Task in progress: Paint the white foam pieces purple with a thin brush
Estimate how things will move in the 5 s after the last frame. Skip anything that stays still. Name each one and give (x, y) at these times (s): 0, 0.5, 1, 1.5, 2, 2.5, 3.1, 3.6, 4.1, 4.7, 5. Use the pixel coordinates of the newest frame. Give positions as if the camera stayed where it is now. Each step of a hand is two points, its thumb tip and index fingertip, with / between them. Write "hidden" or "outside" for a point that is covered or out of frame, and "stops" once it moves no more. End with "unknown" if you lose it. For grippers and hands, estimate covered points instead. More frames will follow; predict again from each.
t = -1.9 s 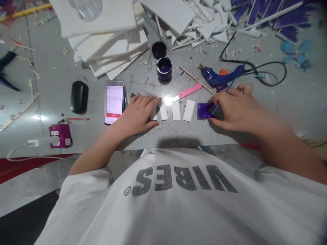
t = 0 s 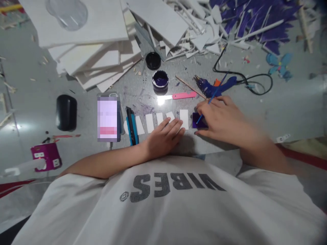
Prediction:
thin blue paintbrush: (211, 99) (213, 97) (254, 79) (186, 72) (183, 73) (182, 74) (211, 56) (224, 93) (215, 102) (210, 103) (209, 104)
right hand: (195, 128)/(195, 116) (203, 121)/(200, 109) (223, 92)/(202, 87) (175, 66)/(175, 76) (172, 72)/(174, 77) (170, 72)/(172, 77) (215, 39)/(204, 57) (231, 86)/(229, 89) (211, 99)/(214, 100) (206, 102)/(208, 103) (204, 100)/(204, 103)

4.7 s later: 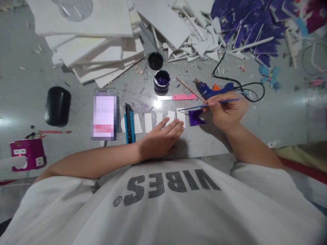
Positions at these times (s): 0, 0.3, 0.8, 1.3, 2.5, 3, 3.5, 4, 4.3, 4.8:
right hand: (206, 103)/(207, 105) (204, 101)/(204, 104) (203, 100)/(203, 104) (206, 99)/(205, 102) (218, 98)/(209, 103) (210, 105)/(204, 107) (217, 104)/(209, 103) (210, 105)/(199, 107) (205, 106)/(198, 109) (207, 106)/(198, 109)

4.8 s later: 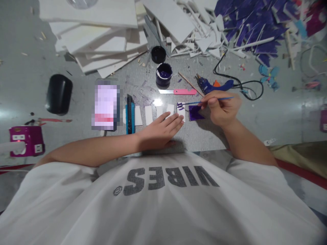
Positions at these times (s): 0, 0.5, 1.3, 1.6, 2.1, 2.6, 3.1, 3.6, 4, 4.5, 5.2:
thin blue paintbrush: (206, 101) (208, 100) (208, 99) (211, 98) (209, 100) (207, 101) (212, 101) (214, 100) (213, 100) stops
right hand: (207, 100)/(198, 103) (207, 99)/(198, 101) (208, 97)/(199, 101) (211, 95)/(200, 100) (208, 98)/(198, 101) (206, 101)/(199, 103) (210, 99)/(202, 103) (213, 98)/(204, 102) (212, 99)/(203, 102) (208, 101)/(201, 104) (210, 99)/(200, 103)

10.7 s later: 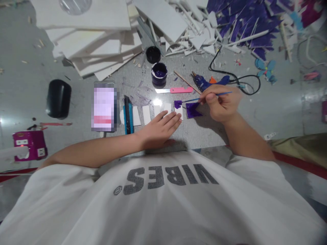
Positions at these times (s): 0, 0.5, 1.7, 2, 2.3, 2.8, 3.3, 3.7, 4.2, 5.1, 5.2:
right hand: (204, 96)/(197, 101) (202, 95)/(196, 103) (201, 95)/(194, 103) (199, 96)/(193, 103) (200, 93)/(193, 101) (200, 96)/(195, 103) (204, 94)/(196, 103) (204, 94)/(196, 100) (203, 94)/(196, 101) (207, 87)/(198, 97) (208, 86)/(199, 95)

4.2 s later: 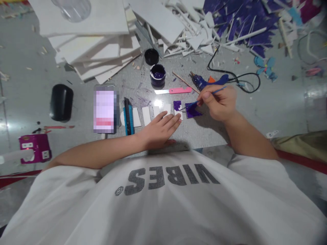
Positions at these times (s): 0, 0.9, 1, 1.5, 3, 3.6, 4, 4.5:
thin blue paintbrush: (203, 99) (207, 96) (207, 94) (206, 94) (208, 95) (207, 93) (206, 94) (204, 97)
right hand: (201, 94)/(195, 101) (205, 87)/(197, 96) (206, 86)/(198, 95) (206, 85)/(197, 95) (208, 83)/(200, 95) (208, 83)/(199, 95) (206, 85)/(197, 95) (202, 89)/(195, 98)

